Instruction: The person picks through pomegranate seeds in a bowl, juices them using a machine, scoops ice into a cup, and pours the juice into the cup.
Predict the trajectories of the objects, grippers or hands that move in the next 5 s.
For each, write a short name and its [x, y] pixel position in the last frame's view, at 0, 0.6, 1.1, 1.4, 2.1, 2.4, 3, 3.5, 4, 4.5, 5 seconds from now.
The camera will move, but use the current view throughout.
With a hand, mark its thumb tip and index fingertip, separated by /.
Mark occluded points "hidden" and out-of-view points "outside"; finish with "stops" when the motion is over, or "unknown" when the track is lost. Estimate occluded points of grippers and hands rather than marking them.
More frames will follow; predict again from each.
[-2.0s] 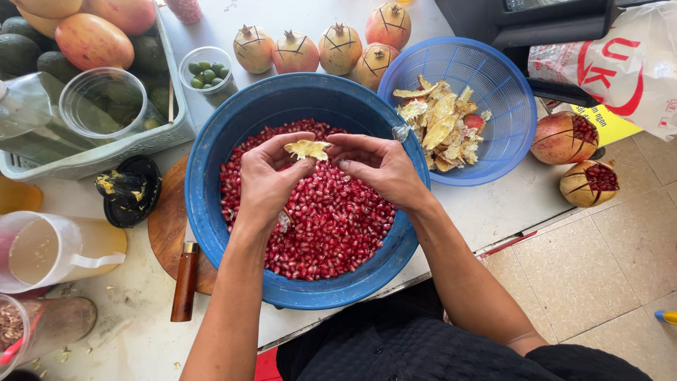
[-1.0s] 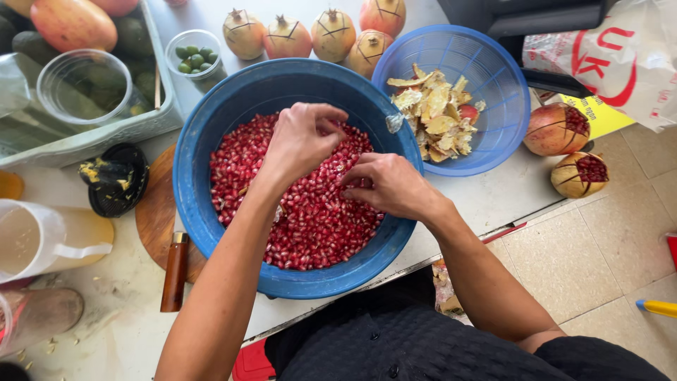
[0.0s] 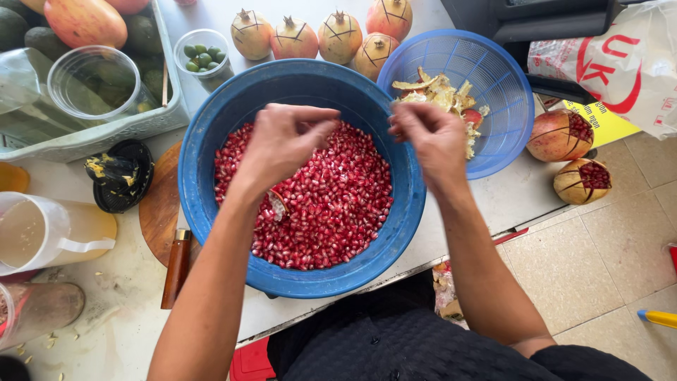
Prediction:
left hand: [329, 127]/[332, 115] [283, 170]/[283, 165] [322, 143]/[319, 139] [326, 145]/[323, 138] [318, 136]/[314, 132] [323, 140]/[318, 135] [326, 181]/[316, 170] [333, 177]/[323, 167] [327, 135]/[319, 133] [321, 124]/[330, 123] [340, 176]/[343, 170]
right hand: [400, 112]/[394, 109] [342, 168]/[342, 163] [341, 132]/[342, 127] [336, 129]/[342, 124] [348, 146]/[351, 139] [337, 138]/[342, 134] [345, 134]/[344, 136] [353, 143]/[343, 139] [340, 152]/[336, 138] [334, 125]/[333, 118] [357, 127]/[354, 124]

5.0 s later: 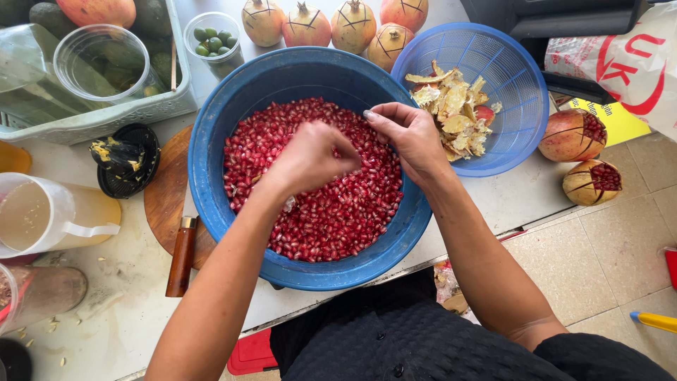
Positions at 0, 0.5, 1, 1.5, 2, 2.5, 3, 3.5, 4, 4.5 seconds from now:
left hand: [352, 166]/[356, 160] [352, 190]/[348, 185] [353, 189]/[345, 187] [349, 196]/[345, 195] [349, 196]/[348, 194] [356, 130]/[353, 140] [336, 113]/[343, 131] [266, 119]/[267, 114] [286, 140]/[285, 131] [352, 96]/[351, 88]
right hand: [372, 117]/[368, 114] [377, 133]/[368, 124] [381, 143]/[371, 134] [374, 177]/[366, 168] [376, 173]/[370, 165] [371, 148]/[363, 137] [429, 107]/[429, 102] [433, 103]/[441, 92] [430, 103]/[431, 94] [432, 105]/[434, 95]

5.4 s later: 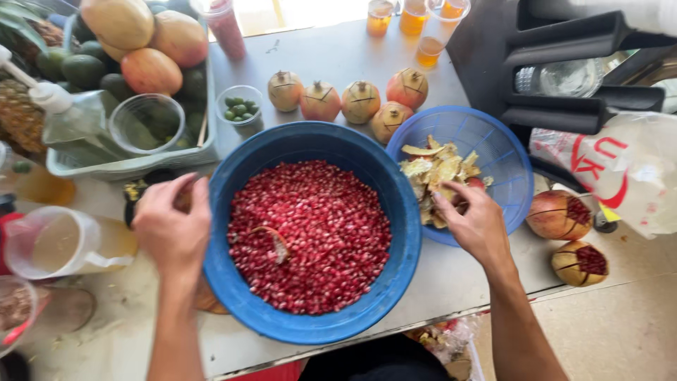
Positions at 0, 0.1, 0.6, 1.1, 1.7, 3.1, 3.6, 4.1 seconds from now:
blue basin of pomegranate seeds: [311, 233] [311, 233] [283, 248] [287, 244] [381, 267] [355, 231] stops
blue colander of peels: [460, 175] [460, 175] [442, 186] [500, 262] [431, 145] [354, 103] stops
clear plastic cup: [225, 30] [225, 30] [225, 30] [225, 30] [225, 30] [227, 59] [138, 237] [102, 363]
clear plastic cup lid: [217, 5] [217, 5] [217, 5] [217, 5] [217, 5] [220, 37] [111, 230] [184, 266]
left hand: [199, 178]/[191, 176] [188, 215]/[178, 211] [209, 236]/[207, 253] [217, 287]/[224, 288] [309, 284]/[312, 283] [146, 214]/[153, 201] [154, 261]/[79, 232] outside/[57, 367]
right hand: [439, 199]/[449, 182] [473, 205]/[501, 180] [478, 234]/[476, 233] [548, 335]/[546, 328] [488, 216]/[482, 214] [207, 46]/[196, 9] [88, 282]/[41, 228] [146, 300]/[170, 244]

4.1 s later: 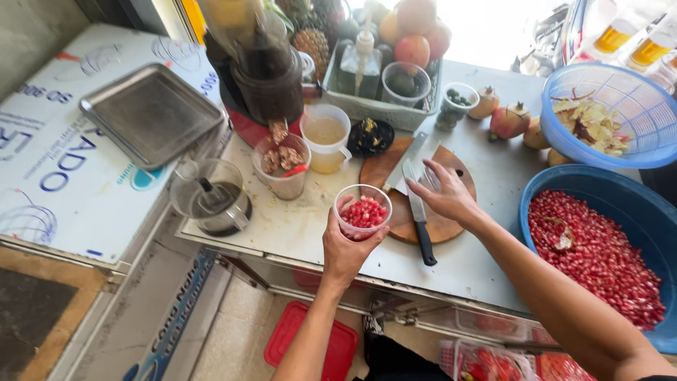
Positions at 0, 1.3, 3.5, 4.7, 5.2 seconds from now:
clear plastic cup: [362, 214] outside hidden [366, 180] [289, 240]
clear plastic cup lid: [421, 178] [433, 196] [433, 196] [433, 196] hidden
plastic pitcher of yellow juice: [325, 137] [325, 137] [331, 132] [511, 125] [481, 147]
left hand: [387, 229]/[352, 196] outside unknown
right hand: [406, 184]/[423, 157] outside [346, 135]/[344, 126] [524, 128]/[517, 133] [439, 185]/[435, 177]

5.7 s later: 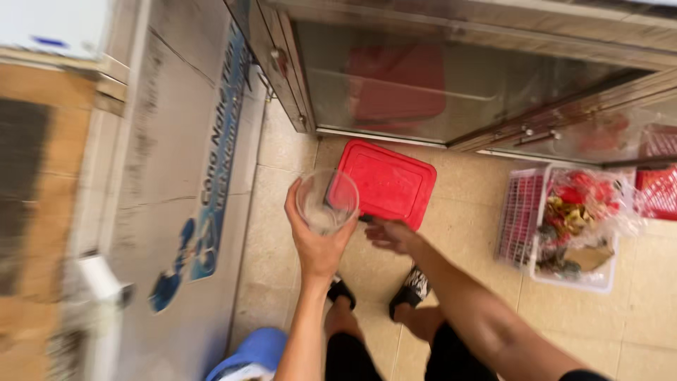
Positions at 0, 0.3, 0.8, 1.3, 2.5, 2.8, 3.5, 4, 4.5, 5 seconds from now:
clear plastic cup: [327, 202] [348, 233] [344, 223] [347, 210] [327, 196] [335, 196] [331, 198] [342, 205] [342, 190] [331, 192]
red cooler lid: [385, 184] [387, 195] [399, 145] stops
metal ladle: hidden hidden [354, 198] [354, 198] [367, 206] [363, 200] [361, 191] [368, 189] [385, 172] [376, 199]
left hand: [359, 213]/[301, 177] [369, 241]/[331, 215] [358, 227]/[331, 211] [358, 214]/[336, 198] [343, 198]/[312, 188] [351, 199]/[321, 187] [347, 200]/[319, 191] [355, 209]/[332, 193] [357, 195]/[330, 181] [347, 195]/[317, 184]
right hand: [372, 216]/[366, 223] [377, 221]/[364, 223] [421, 150]/[420, 163] [362, 204]/[358, 200] [384, 216]/[388, 214] [374, 205]/[377, 207] [371, 198]/[371, 197] [387, 197]/[386, 197] [396, 186]/[395, 179] [384, 202]/[385, 205]

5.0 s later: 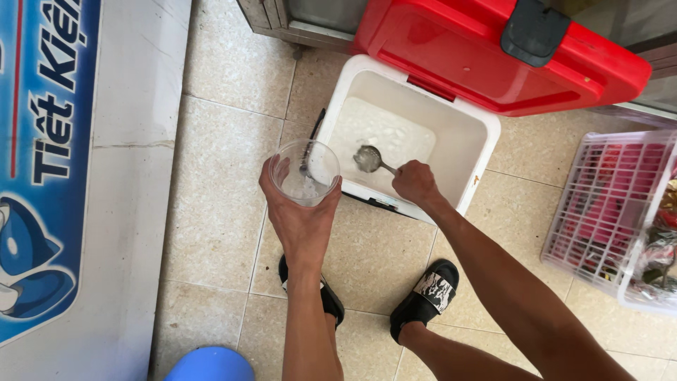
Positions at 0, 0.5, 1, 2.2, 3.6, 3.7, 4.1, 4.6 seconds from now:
clear plastic cup: [306, 175] [308, 181] [343, 176] [309, 185] [310, 168] [311, 168] [311, 170] [313, 175]
metal ladle: [385, 166] [363, 167] [401, 158] [365, 166] [432, 148] [424, 167] [362, 153] [376, 158]
left hand: [342, 183]/[275, 154] [339, 195]/[281, 161] [369, 196]/[315, 157] [340, 201]/[281, 164] [347, 183]/[284, 144] [346, 183]/[282, 145] [345, 183]/[282, 147] [344, 192]/[289, 151]
right hand: [398, 174]/[399, 179] [397, 176]/[392, 187] [449, 230]/[440, 204] [398, 175]/[391, 178] [442, 173]/[441, 163] [434, 180]/[435, 180] [378, 166]/[375, 167] [422, 174]/[410, 174]

